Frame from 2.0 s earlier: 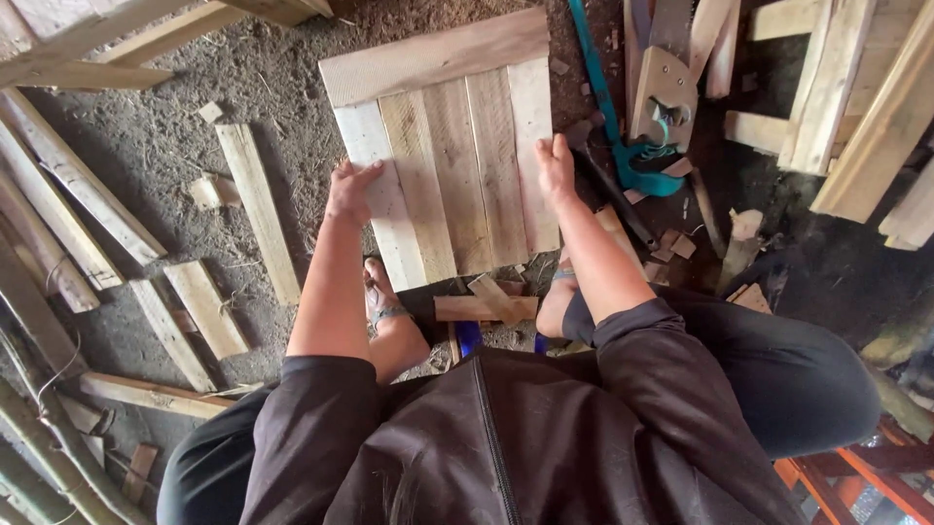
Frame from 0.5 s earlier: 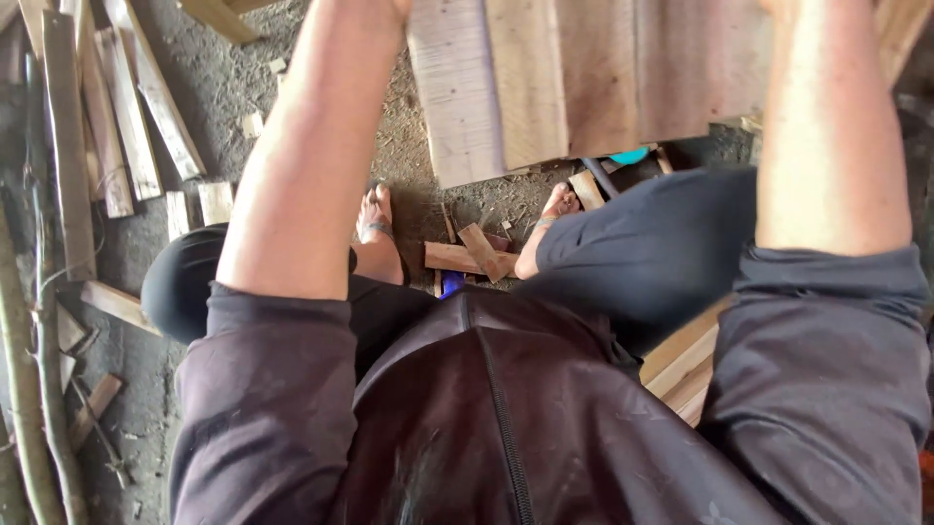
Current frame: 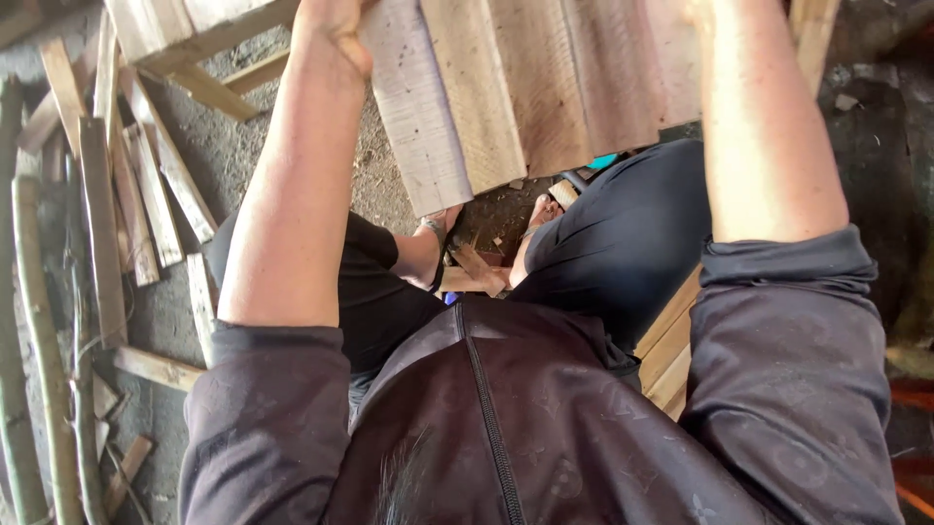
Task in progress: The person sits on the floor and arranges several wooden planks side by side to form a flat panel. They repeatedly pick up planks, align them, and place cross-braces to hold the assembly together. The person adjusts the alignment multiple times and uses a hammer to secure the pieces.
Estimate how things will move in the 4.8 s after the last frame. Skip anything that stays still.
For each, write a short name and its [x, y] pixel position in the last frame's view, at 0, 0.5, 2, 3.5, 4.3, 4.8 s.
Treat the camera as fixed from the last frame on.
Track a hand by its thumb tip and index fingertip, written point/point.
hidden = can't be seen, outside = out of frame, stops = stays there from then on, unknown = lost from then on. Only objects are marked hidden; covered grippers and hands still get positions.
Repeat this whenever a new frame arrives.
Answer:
large five-plank wooden panel: hidden [551, 8] [397, 176] [113, 271] [267, 290] [269, 282]
wide pale cross-brace plank: hidden hidden [344, 82] [44, 205] [230, 235] [232, 228]

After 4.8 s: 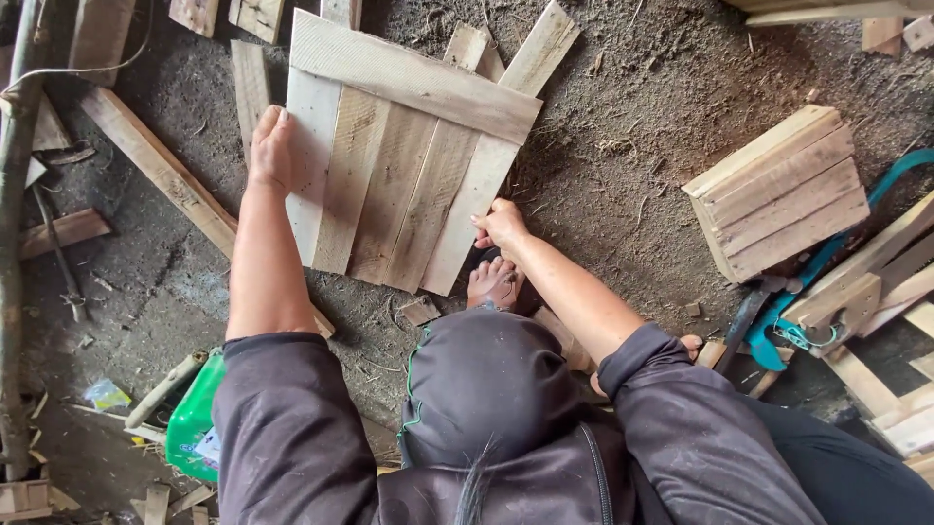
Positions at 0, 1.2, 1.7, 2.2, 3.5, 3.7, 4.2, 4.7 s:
wide pale cross-brace plank: [414, 77] [448, 86] stops
long narrow wooden plank: [201, 209] [203, 242] [222, 294] [218, 270] [731, 221] [735, 220] [745, 235] [745, 237]
small slatted wooden stool: [776, 193] [776, 193] [776, 193] [738, 191] [751, 265] [724, 255] [710, 251] [710, 251]
left hand: [283, 114]/[295, 119] [270, 277]/[224, 284] [276, 334]/[266, 337] [298, 342]/[272, 357] [709, 239]/[750, 237] [665, 278]/[698, 269] [677, 210]/[686, 184] [686, 220]/[693, 178]
right hand: [473, 217]/[480, 213] [640, 335]/[632, 324] [688, 296]/[719, 277] [739, 258]/[757, 251] [761, 255]/[789, 213] [765, 250]/[791, 220] [778, 253]/[777, 252] [783, 242]/[784, 245]

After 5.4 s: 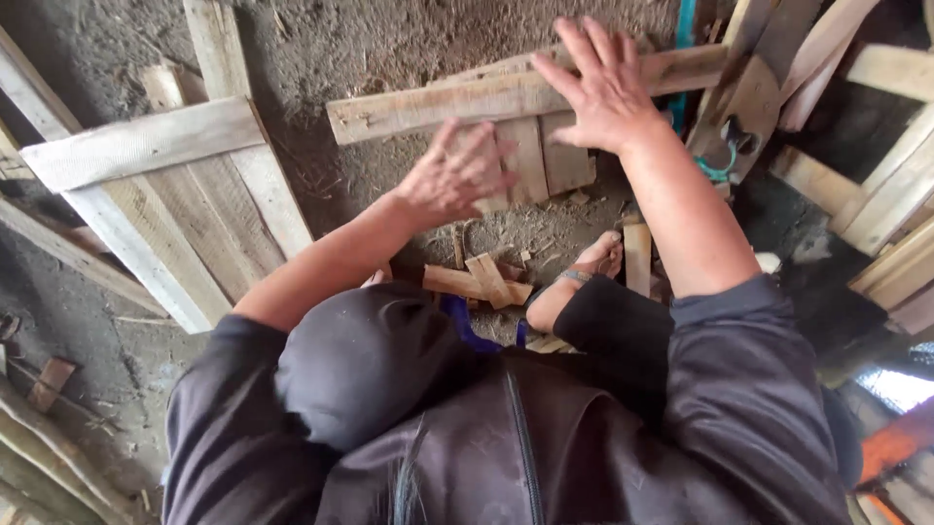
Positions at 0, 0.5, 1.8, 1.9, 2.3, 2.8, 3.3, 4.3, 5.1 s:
large five-plank wooden panel: [178, 211] [178, 211] [178, 211] [178, 211] [178, 211] [178, 211] [178, 211] [225, 230] [204, 225]
long narrow wooden plank: [525, 95] [519, 88] [527, 38] [527, 40] [526, 42] [519, 44] [501, 36] stops
small slatted wooden stool: [514, 137] [511, 143] [500, 105] stops
left hand: [485, 219]/[524, 170] [480, 224]/[501, 168] [437, 171]/[452, 123] [435, 168]/[452, 125] [436, 164]/[453, 123] [200, 211]/[166, 199] [114, 259]/[113, 260] [130, 249]/[137, 256] [93, 259]/[91, 262]
right hand: [562, 138]/[537, 51] [556, 101]/[529, 56] [561, 71]/[536, 5] [565, 70]/[536, 10] [571, 69]/[532, 16] [445, 68]/[429, 33] [307, 211]/[325, 188] [320, 206]/[325, 194] [228, 123]/[170, 103]

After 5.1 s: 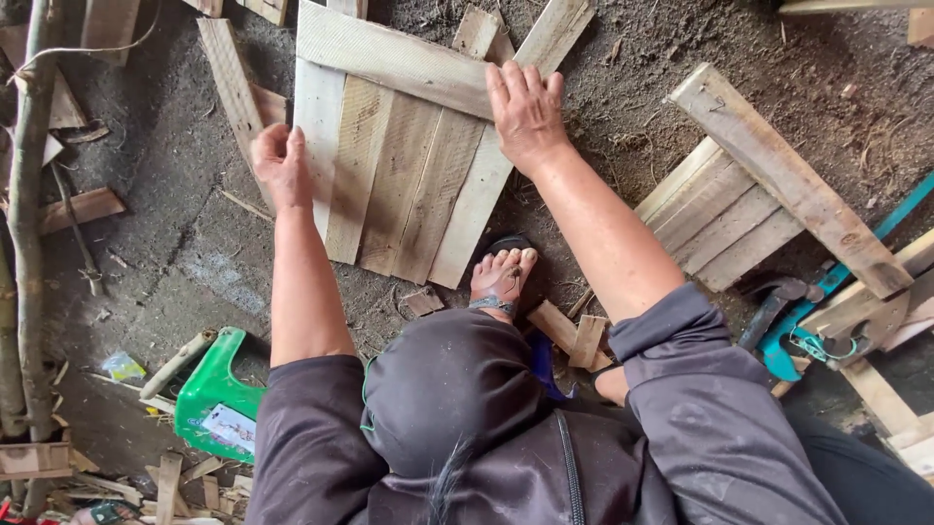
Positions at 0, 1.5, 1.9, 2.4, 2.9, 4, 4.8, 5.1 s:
large five-plank wooden panel: [406, 160] [446, 151] [446, 151] [446, 151] [446, 151] [432, 159] [603, 206] [742, 274]
wide pale cross-brace plank: [416, 66] [766, 183] [764, 188] [759, 178] [780, 188] stops
long narrow wooden plank: [791, 179] [796, 199] [791, 201] [782, 200] [904, 305] stops
left hand: [296, 129]/[290, 130] [705, 126]/[730, 98] [697, 124]/[718, 78] [704, 120]/[727, 97] [383, 90]/[363, 81] [331, 149]/[324, 155] [365, 47]/[330, 67] [570, 114]/[540, 139]
right hand: [515, 103]/[490, 59] [837, 257]/[884, 220] [843, 255]/[882, 218] [845, 251]/[881, 213] [672, 227]/[680, 211] [502, 204]/[515, 194] [672, 241]/[679, 206] [757, 335]/[748, 310]

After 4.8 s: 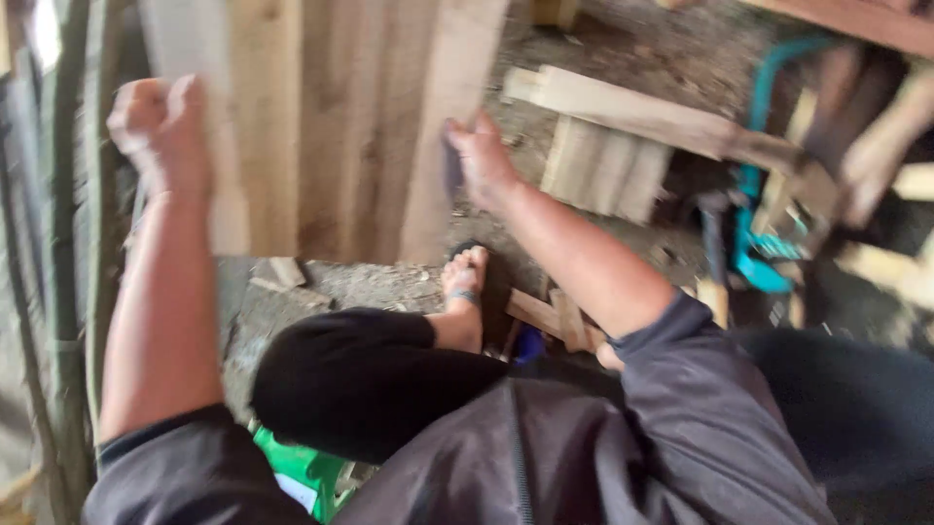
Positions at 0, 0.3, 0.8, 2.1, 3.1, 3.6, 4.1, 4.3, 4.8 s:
large five-plank wooden panel: [328, 102] [481, 117] [599, 173] [623, 156] [618, 156] [621, 155] [633, 152] [623, 149] [636, 135]
left hand: [189, 86]/[178, 104] [340, 83]/[323, 102] [511, 131]/[496, 140] [532, 143]/[513, 149] [529, 144]/[512, 151] [537, 147]/[516, 154] [619, 55]/[627, 11] [653, 48]/[639, 45] [650, 40]/[640, 40]
right hand: [449, 129]/[443, 105] [590, 180]/[581, 168] [662, 203]/[680, 202] [667, 190]/[679, 188] [686, 174]/[677, 185] [688, 178]/[684, 190] [691, 184]/[681, 189] [685, 182]/[679, 199] [690, 174]/[684, 175]

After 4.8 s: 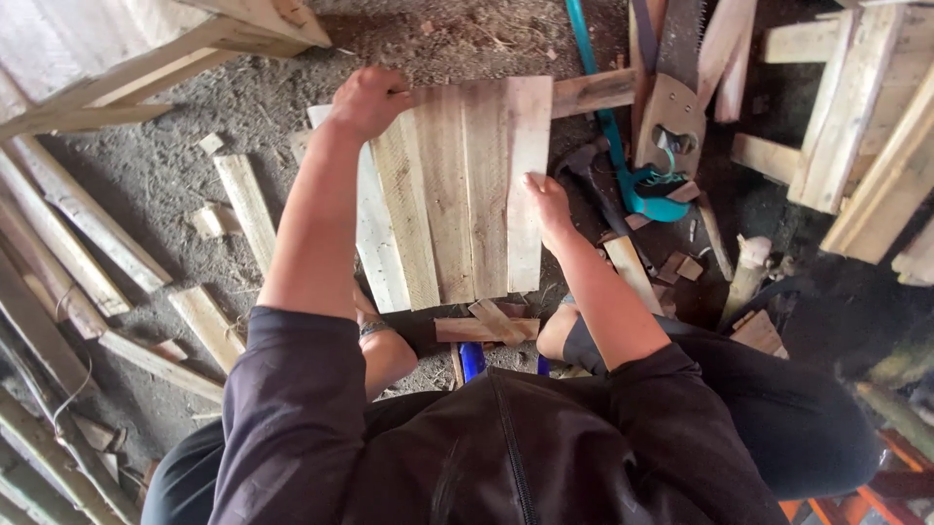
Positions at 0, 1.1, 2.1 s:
large five-plank wooden panel: [445, 190] [428, 181] [428, 170]
left hand: [410, 100]/[404, 100] [517, 157]/[528, 117] [521, 154]/[537, 104]
right hand: [528, 180]/[528, 177] [522, 169]/[524, 169] [789, 286]/[784, 269]

